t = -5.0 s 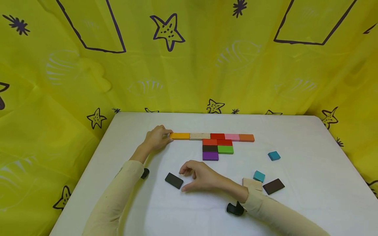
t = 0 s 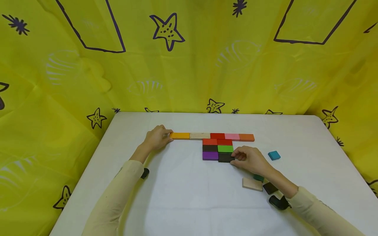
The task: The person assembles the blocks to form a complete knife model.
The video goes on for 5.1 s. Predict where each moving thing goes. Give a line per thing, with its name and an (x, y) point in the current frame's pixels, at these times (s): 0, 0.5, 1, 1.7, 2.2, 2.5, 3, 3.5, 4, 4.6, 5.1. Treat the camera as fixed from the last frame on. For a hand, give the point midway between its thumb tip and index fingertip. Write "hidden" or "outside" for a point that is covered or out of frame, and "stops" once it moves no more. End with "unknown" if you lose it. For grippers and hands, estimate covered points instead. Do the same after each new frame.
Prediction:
natural wood rectangular block: (252, 184) (252, 184) (252, 184) (252, 184) (252, 184) (252, 183) (252, 183) (251, 177) (251, 162) (247, 153) (245, 149)
right hand: (235, 161) (234, 160) (237, 160) (252, 177) (261, 184) (262, 188) (261, 186) (261, 181) (261, 167) (257, 156) (254, 151)

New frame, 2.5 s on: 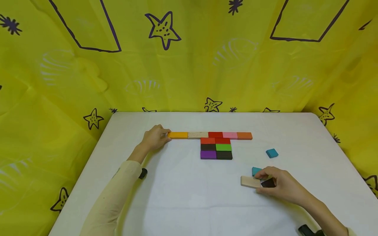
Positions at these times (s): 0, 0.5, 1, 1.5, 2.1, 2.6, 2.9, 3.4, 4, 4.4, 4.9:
natural wood rectangular block: (250, 182) (250, 181) (249, 176) (249, 161) (245, 152) (243, 148) (240, 147) (238, 144) stops
right hand: (260, 186) (259, 184) (259, 179) (259, 165) (255, 154) (252, 150) (249, 148) (247, 147) stops

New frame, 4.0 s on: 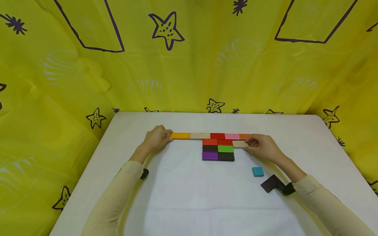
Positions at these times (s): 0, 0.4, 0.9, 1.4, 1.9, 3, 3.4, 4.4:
dark brown rectangular block: (270, 184) (270, 183) (270, 183) (270, 183) (270, 183) (270, 183) (270, 182) (260, 172)
right hand: (249, 147) (249, 146) (249, 146) (253, 147) (262, 155) (275, 179) (276, 182) (268, 174)

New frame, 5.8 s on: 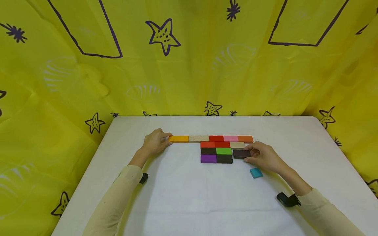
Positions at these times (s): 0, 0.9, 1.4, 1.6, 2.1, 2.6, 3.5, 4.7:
small blue square block: (272, 156) (272, 156) (272, 156) (272, 156) (272, 156) (272, 156) (272, 157) (260, 150)
right hand: (248, 156) (247, 154) (247, 154) (247, 153) (252, 152) (266, 153) (275, 158) (265, 152)

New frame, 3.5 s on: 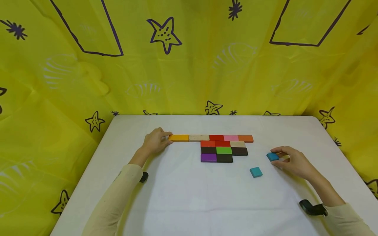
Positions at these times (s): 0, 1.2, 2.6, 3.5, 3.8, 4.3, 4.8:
small blue square block: (272, 157) (260, 150) (251, 146) stops
right hand: (275, 157) (265, 151) (255, 148) (254, 146) (254, 147) stops

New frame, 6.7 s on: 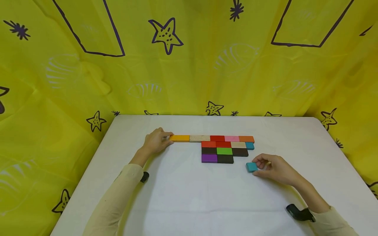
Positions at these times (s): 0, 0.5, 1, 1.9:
small turquoise square block: (252, 167) (242, 161) (239, 160) (238, 159)
right hand: (257, 169) (248, 165) (244, 163) (242, 162)

